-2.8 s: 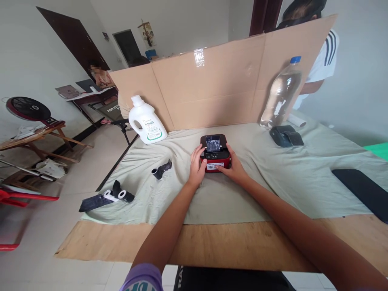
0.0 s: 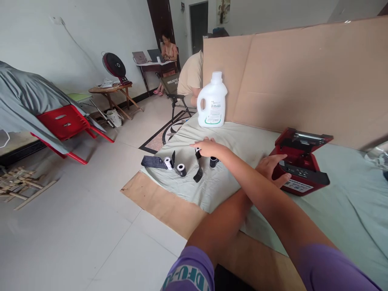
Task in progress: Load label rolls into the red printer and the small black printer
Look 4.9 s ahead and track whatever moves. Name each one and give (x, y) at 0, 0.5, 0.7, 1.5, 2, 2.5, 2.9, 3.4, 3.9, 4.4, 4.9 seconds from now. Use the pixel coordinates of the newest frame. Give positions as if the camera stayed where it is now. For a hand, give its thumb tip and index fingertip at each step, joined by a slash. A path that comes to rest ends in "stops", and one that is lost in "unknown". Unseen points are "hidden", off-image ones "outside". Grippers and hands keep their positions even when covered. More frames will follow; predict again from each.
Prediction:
red label printer: (300, 170) (300, 169) (303, 171) (309, 176) (307, 175) (306, 174) (306, 174) (307, 174) (302, 172) (309, 173) (314, 174)
black label roll with white core: (182, 170) (183, 165) (188, 160) (310, 153) (297, 165) (295, 162) (295, 162) (295, 163) hidden hidden hidden
left hand: (290, 176)/(288, 155) (290, 176)/(289, 156) (290, 176)/(288, 156) (289, 179)/(287, 160) (294, 187)/(305, 179) (291, 182)/(304, 178) (292, 181)/(306, 178) (292, 181)/(305, 177) (295, 183)/(307, 182) (303, 191)/(312, 192) (310, 197)/(324, 200)
right hand: (201, 153)/(190, 150) (183, 170)/(183, 168) (189, 166)/(181, 156) (327, 150)/(310, 142) (302, 156)/(292, 151) (300, 156)/(288, 151) (298, 161)/(287, 154) (299, 162)/(290, 156) (328, 141)/(322, 140) (330, 148)/(329, 150) (328, 155)/(327, 155)

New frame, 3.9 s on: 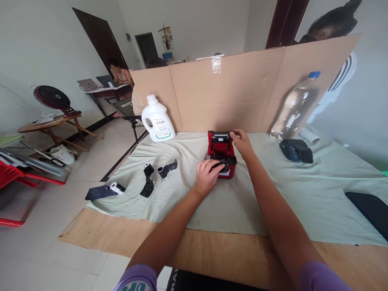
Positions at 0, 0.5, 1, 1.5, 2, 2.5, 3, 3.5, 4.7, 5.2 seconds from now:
red label printer: (222, 159) (222, 159) (223, 159) (223, 160) (222, 159) (222, 159) (222, 159) (222, 159) (203, 145) (160, 139)
left hand: (217, 170)/(224, 166) (216, 174)/(223, 173) (218, 177)/(225, 176) (213, 170)/(220, 165) (215, 170)/(221, 165) (208, 163)/(208, 152) (208, 162)/(210, 154) (207, 163)/(209, 155) (199, 157)/(194, 143) (157, 147)/(152, 139)
right hand: (230, 133)/(231, 132) (231, 137)/(234, 139) (232, 143)/(233, 142) (232, 143)/(232, 143) (232, 152)/(227, 142) (232, 155)/(228, 140) (233, 156)/(227, 143) (233, 156)/(228, 142) (204, 157)/(212, 139) unknown

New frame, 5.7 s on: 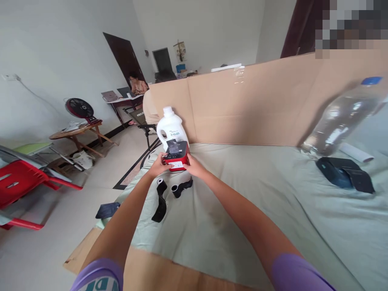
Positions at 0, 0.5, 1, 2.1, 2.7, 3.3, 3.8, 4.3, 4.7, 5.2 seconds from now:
small black printer: (343, 174) (338, 171) (325, 174) (249, 185) stops
left hand: (173, 165)/(166, 156) (264, 233)/(267, 215) (277, 257)/(280, 231) (254, 210)/(254, 209) (240, 181)/(236, 182) (239, 181)/(234, 182) (239, 180)/(237, 181) (239, 178)/(241, 169) (238, 175)/(235, 165) (239, 175)/(241, 172)
right hand: (185, 167)/(185, 154) (338, 176)/(354, 168) (317, 180)/(346, 174) (268, 186)/(260, 181) (263, 188)/(258, 181) stops

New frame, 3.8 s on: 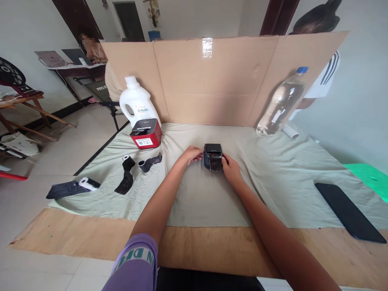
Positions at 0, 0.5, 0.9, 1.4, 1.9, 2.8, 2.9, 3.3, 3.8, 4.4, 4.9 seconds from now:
black label roll with white core: hidden hidden hidden hidden hidden (213, 150) (213, 150) (214, 149) (198, 141) (102, 165) (98, 172)
left hand: (205, 153)/(203, 154) (204, 151)/(207, 144) (204, 148)/(204, 141) (205, 149)/(208, 146) (205, 145)/(203, 150) unknown

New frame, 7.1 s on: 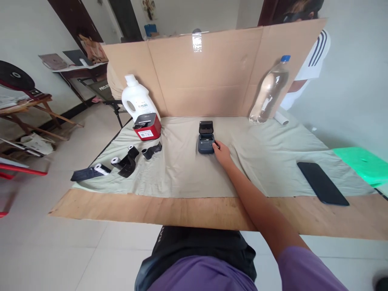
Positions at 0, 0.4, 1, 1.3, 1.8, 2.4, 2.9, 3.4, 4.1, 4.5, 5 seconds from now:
black label roll with white core: (133, 152) (133, 152) (133, 152) (133, 152) (130, 142) (205, 131) (206, 137) (205, 139) hidden hidden hidden
right hand: (214, 144)/(213, 141) (213, 144)/(213, 141) (213, 144)/(213, 141) (214, 144)/(213, 141) (213, 144)/(213, 141) (208, 132)/(203, 129) (208, 135)/(205, 132) (210, 135)/(210, 131) (210, 132)/(214, 130) (209, 136)/(210, 135) (203, 139)/(202, 133)

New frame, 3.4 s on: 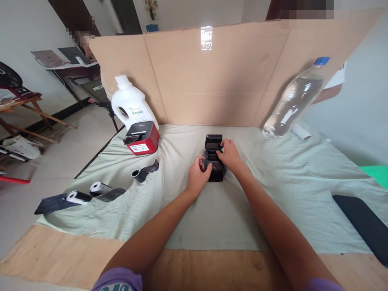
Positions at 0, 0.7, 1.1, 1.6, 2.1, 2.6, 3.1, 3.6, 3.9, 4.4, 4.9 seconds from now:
left hand: (211, 163)/(206, 159) (212, 184)/(213, 171) (212, 185)/(216, 178) (212, 185)/(216, 179) (212, 185)/(216, 179) (212, 185)/(216, 178) (213, 185)/(216, 178) (212, 185)/(216, 179) (212, 185)/(216, 178) (212, 185)/(216, 178) (212, 186)/(217, 182)
right hand: (219, 151)/(219, 146) (220, 149)/(225, 148) (219, 154)/(220, 153) (211, 157)/(209, 149) (211, 158)/(209, 149) (210, 158)/(209, 149) (210, 158)/(209, 149) (214, 157)/(212, 148) stops

